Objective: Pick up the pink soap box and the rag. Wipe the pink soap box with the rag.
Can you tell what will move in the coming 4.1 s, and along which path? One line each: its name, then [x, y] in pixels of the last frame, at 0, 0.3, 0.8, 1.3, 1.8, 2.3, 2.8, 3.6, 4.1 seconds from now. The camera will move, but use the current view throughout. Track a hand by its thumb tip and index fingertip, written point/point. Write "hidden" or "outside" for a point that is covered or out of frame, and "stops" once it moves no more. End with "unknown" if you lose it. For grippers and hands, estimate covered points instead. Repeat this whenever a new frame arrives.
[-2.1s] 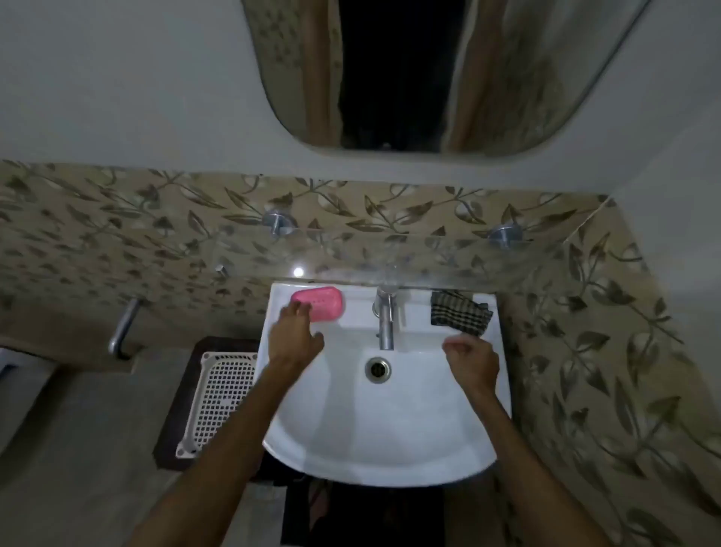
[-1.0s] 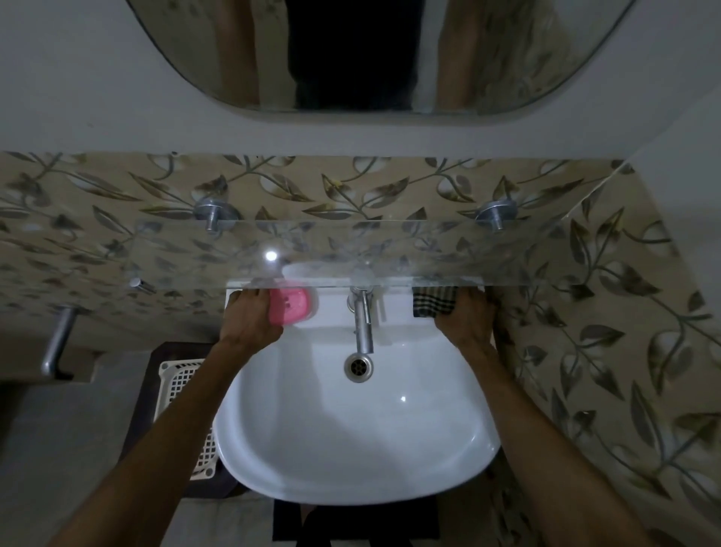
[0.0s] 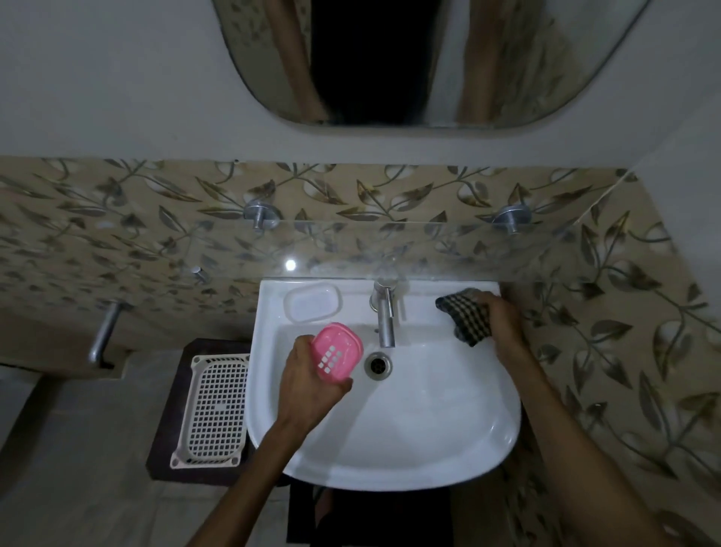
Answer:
pink soap box: [336, 352] [358, 370] [367, 384] [356, 401] [351, 347] [364, 353] [364, 355] [366, 334] [354, 319]
dark checkered rag: [466, 315] [460, 385] [420, 406] [416, 407] [405, 431] [386, 433] [403, 406] [377, 400] [376, 400]
left hand: [355, 385]/[320, 349] [394, 401]/[345, 363] [397, 412]/[367, 363] [350, 364]/[376, 361] [338, 319]/[364, 307] [332, 315]/[381, 313] [333, 315]/[382, 310] [329, 303]/[394, 307] [309, 281]/[381, 275]
right hand: [479, 298]/[470, 304] [471, 351]/[451, 350] [400, 372]/[416, 349] [406, 359]/[415, 358] [376, 394]/[394, 388] [362, 402]/[361, 381] [383, 407]/[379, 383] [353, 382]/[356, 361] [356, 365]/[361, 352]

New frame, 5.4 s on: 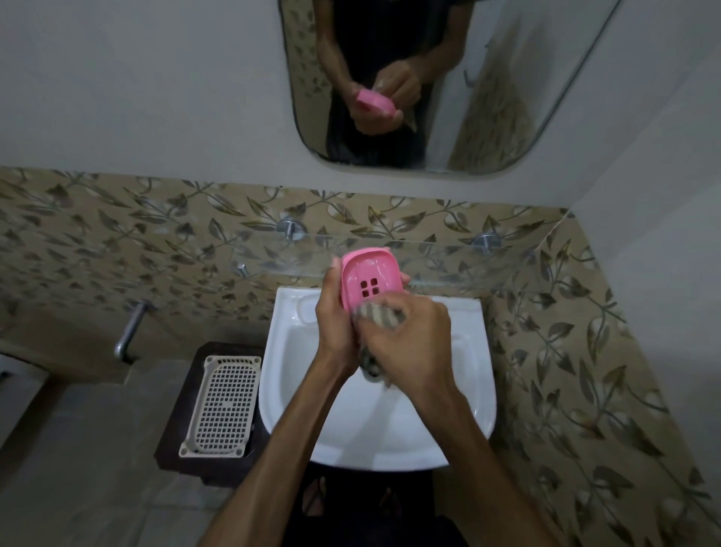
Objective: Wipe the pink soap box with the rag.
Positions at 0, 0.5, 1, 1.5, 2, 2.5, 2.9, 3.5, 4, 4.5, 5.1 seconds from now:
pink soap box: [371, 285] [364, 280] [360, 279] [361, 280] [362, 292] [363, 314] [361, 307] [366, 299] [372, 294] [376, 290] [378, 293]
dark checkered rag: [377, 323] [378, 302] [369, 317] [370, 309] [379, 333] [385, 353] [392, 334] [388, 333] [404, 317] [393, 330] [396, 329]
left hand: [335, 260]/[391, 270] [332, 260]/[384, 267] [331, 259]/[387, 269] [330, 264]/[385, 267] [343, 275]/[376, 256] [352, 283]/[388, 295] [355, 303]/[374, 287] [366, 305]/[382, 287] [367, 299]/[384, 282] [370, 298]/[385, 278] [372, 293]/[383, 283]
right hand: [359, 315]/[361, 307] [357, 304]/[364, 288] [352, 305]/[357, 288] [356, 300]/[361, 282] [360, 333]/[363, 311] [376, 351]/[369, 336] [377, 328]/[374, 312] [372, 326]/[373, 313] [380, 318]/[384, 304] stops

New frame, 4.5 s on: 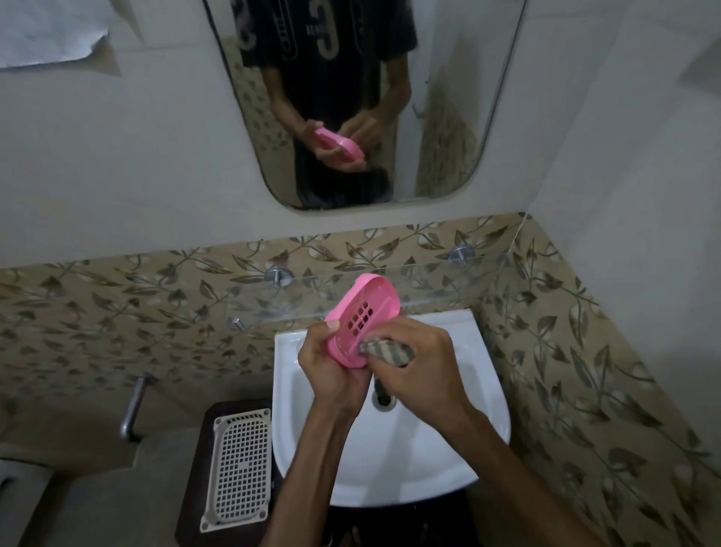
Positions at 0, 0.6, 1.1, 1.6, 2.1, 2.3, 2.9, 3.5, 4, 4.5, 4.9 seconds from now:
pink soap box: [362, 318] [364, 321] [362, 319] [374, 324] [362, 327] [363, 327] [368, 321] [366, 327] [370, 329] [363, 334] [360, 331]
dark checkered rag: [386, 353] [389, 351] [383, 360] [388, 378] [394, 373] [391, 368] [396, 353] [401, 346] [391, 368] [396, 362] [395, 355]
left hand: [357, 327]/[369, 306] [358, 322]/[368, 311] [356, 321]/[368, 312] [362, 316]/[386, 315] [363, 310]/[387, 312] [360, 308]/[382, 307] [353, 303]/[382, 300] [351, 308]/[382, 305] [355, 314]/[382, 308] [350, 315]/[379, 309] [349, 313]/[378, 305]
right hand: [372, 347]/[371, 329] [373, 349]/[372, 333] [368, 357]/[365, 339] [367, 376]/[365, 359] [383, 371]/[373, 356] [380, 364]/[371, 345] [383, 355]/[378, 344] [387, 349]/[382, 338] [385, 364]/[375, 353] [379, 366]/[376, 357] [377, 358]/[375, 348]

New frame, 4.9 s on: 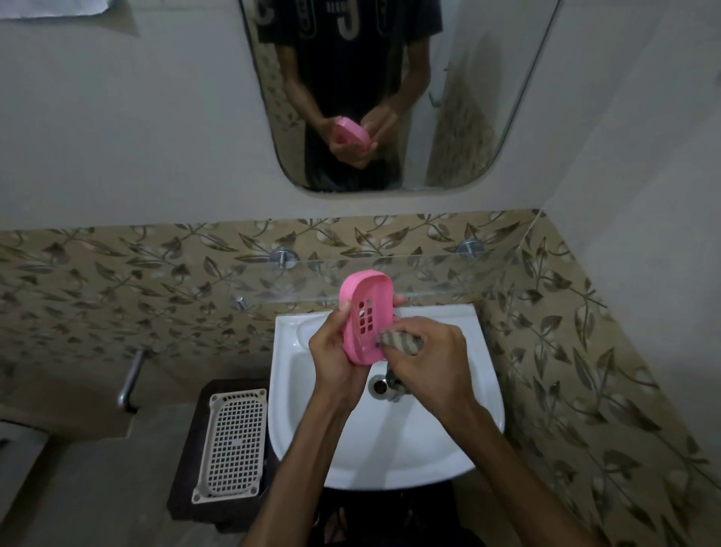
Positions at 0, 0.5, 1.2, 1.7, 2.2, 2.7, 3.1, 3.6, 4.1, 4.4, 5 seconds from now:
pink soap box: [366, 317] [370, 313] [374, 321] [360, 317] [372, 317] [362, 317] [365, 319] [367, 322] [362, 323] [365, 322] [371, 337]
dark checkered rag: [400, 344] [395, 340] [393, 362] [387, 361] [395, 369] [402, 340] [406, 335] [396, 351] [402, 346] [397, 354] [400, 379]
left hand: [357, 298]/[385, 293] [352, 296]/[386, 292] [362, 302]/[389, 297] [345, 302]/[379, 296] [357, 297]/[387, 301] [354, 299]/[378, 292] [352, 299]/[376, 298] [360, 299]/[381, 297] [358, 304]/[378, 296] [356, 305]/[378, 296] [373, 329]/[387, 310]
right hand: [381, 345]/[380, 336] [380, 341]/[380, 324] [382, 356]/[378, 345] [370, 356]/[366, 347] [380, 365]/[378, 347] [385, 339]/[384, 325] [390, 334]/[391, 328] [386, 345]/[388, 342] [382, 342]/[382, 343] [382, 347]/[379, 345] [391, 347]/[396, 351]

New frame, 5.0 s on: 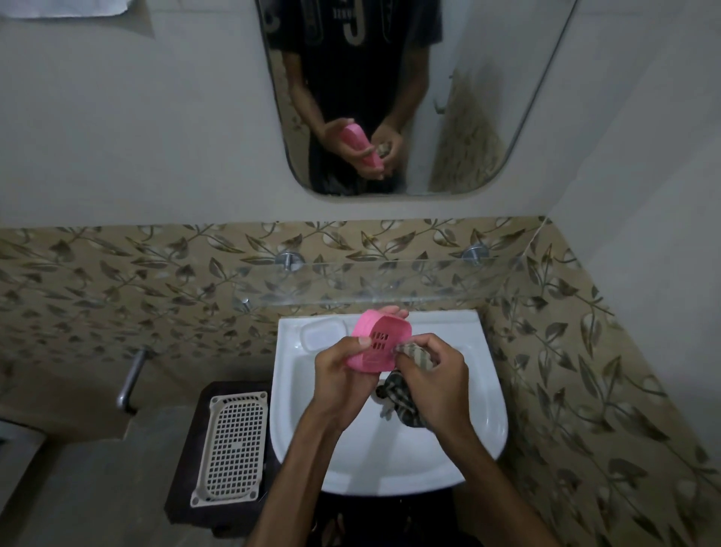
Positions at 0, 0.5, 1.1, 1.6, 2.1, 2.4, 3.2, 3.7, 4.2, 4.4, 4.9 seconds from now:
pink soap box: [379, 341] [362, 343] [371, 341] [375, 335] [378, 335] [375, 338] [380, 338] [378, 329] [378, 327] stops
dark checkered rag: [407, 383] [403, 353] [407, 352] [417, 343] [413, 344] [404, 363] [417, 353] [404, 355] [394, 356] stops
left hand: [382, 333]/[394, 314] [356, 342]/[375, 318] [367, 337]/[388, 310] [368, 331]/[388, 307] [364, 326]/[387, 310] [366, 329]/[385, 311] [370, 333]/[388, 314] [364, 323]/[384, 311] [368, 318]/[388, 306] stops
right hand: [397, 351]/[402, 355] [392, 352]/[395, 339] [399, 351]/[397, 347] [402, 337]/[400, 332] [403, 338]/[401, 331] [398, 354]/[395, 346] [405, 345]/[402, 347] [397, 351]/[392, 341] [386, 348]/[383, 344] [388, 348]/[387, 344] [388, 342]/[388, 336]

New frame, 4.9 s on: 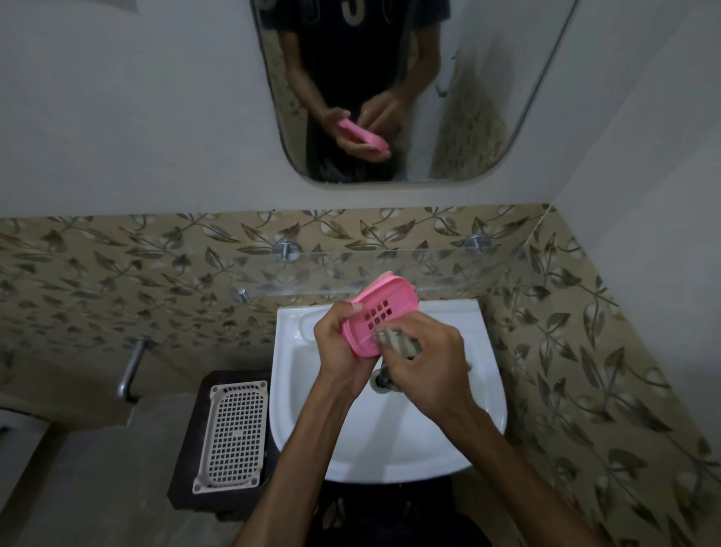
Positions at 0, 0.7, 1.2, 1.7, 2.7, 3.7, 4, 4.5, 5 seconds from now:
pink soap box: [380, 315] [386, 322] [382, 324] [384, 324] [380, 324] [391, 322] [392, 330] [391, 331] [386, 330]
dark checkered rag: [397, 344] [399, 359] [409, 350] [415, 345] [407, 374] [415, 359] [409, 372] [417, 367] [414, 365]
left hand: [367, 307]/[388, 294] [374, 314]/[393, 302] [371, 320]/[391, 308] [375, 326]/[390, 308] [377, 314]/[398, 310] [386, 303]/[408, 303] [388, 308]/[411, 308] [388, 311]/[415, 308] [384, 313]/[410, 311]
right hand: [387, 333]/[387, 327] [392, 346]/[392, 342] [395, 342]/[394, 340] [397, 346]/[394, 344] [399, 376]/[389, 356] [407, 359]/[400, 349] [405, 369]/[398, 364] [404, 365]/[394, 358] [397, 362]/[391, 354]

